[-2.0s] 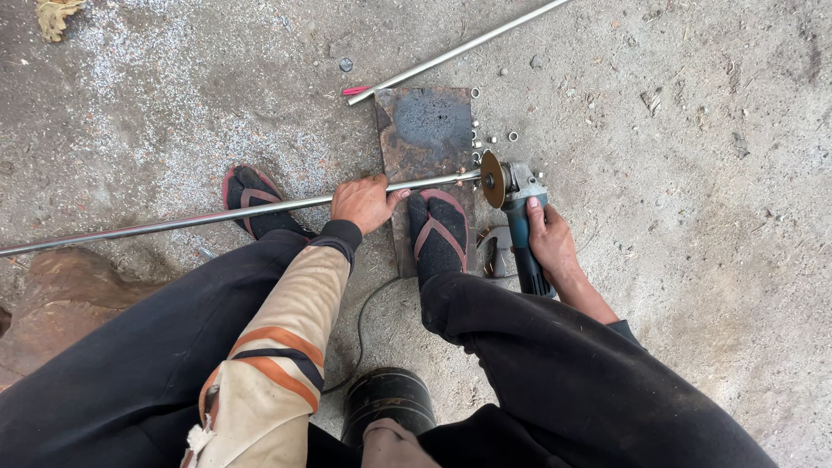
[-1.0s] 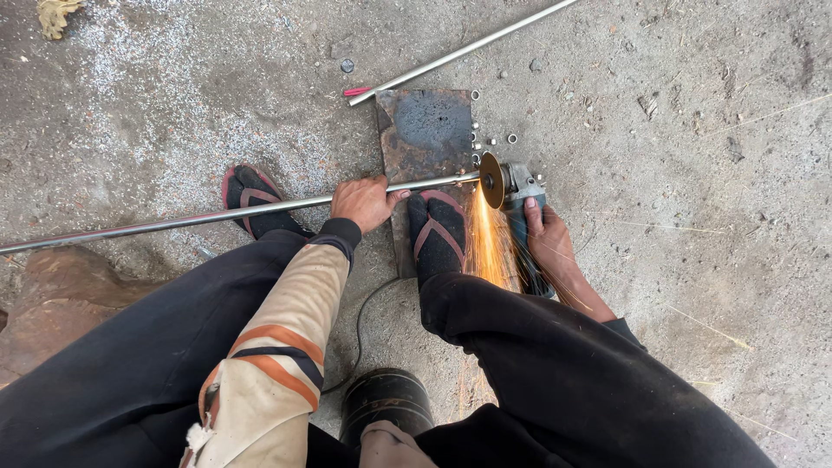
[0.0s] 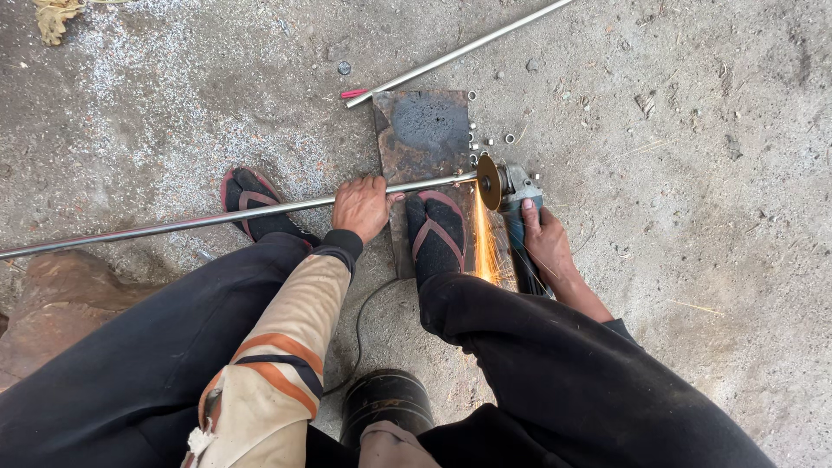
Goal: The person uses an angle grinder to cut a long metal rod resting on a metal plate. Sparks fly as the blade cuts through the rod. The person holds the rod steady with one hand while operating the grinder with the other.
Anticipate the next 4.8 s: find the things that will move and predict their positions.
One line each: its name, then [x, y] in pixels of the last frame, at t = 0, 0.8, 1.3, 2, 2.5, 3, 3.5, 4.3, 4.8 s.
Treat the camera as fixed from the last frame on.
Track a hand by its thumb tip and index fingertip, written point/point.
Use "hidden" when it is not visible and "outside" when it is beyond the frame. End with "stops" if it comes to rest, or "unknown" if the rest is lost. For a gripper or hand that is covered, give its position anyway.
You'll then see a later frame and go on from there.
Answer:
left hand: [398, 196]/[377, 191] [372, 191]/[350, 202] [374, 197]/[352, 197] [373, 195]/[354, 212] [375, 200]/[356, 199] [376, 199]/[357, 196] [375, 201]/[359, 194] [374, 202]/[361, 194] [369, 198]/[357, 193]
right hand: [528, 204]/[526, 222] [526, 202]/[529, 214] [527, 200]/[527, 215] [527, 201]/[532, 215] [529, 199]/[528, 213] [528, 197]/[539, 206] [529, 201]/[526, 215] stops

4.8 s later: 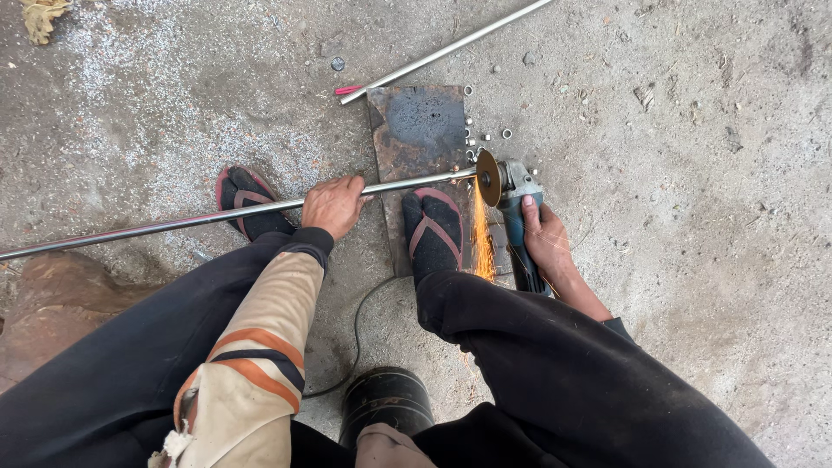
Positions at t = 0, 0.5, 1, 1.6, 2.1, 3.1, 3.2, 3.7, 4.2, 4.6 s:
left hand: [366, 197]/[354, 192] [374, 192]/[355, 196] [374, 195]/[357, 195] [374, 195]/[360, 193] [376, 195]/[358, 194] [383, 192]/[360, 193] stops

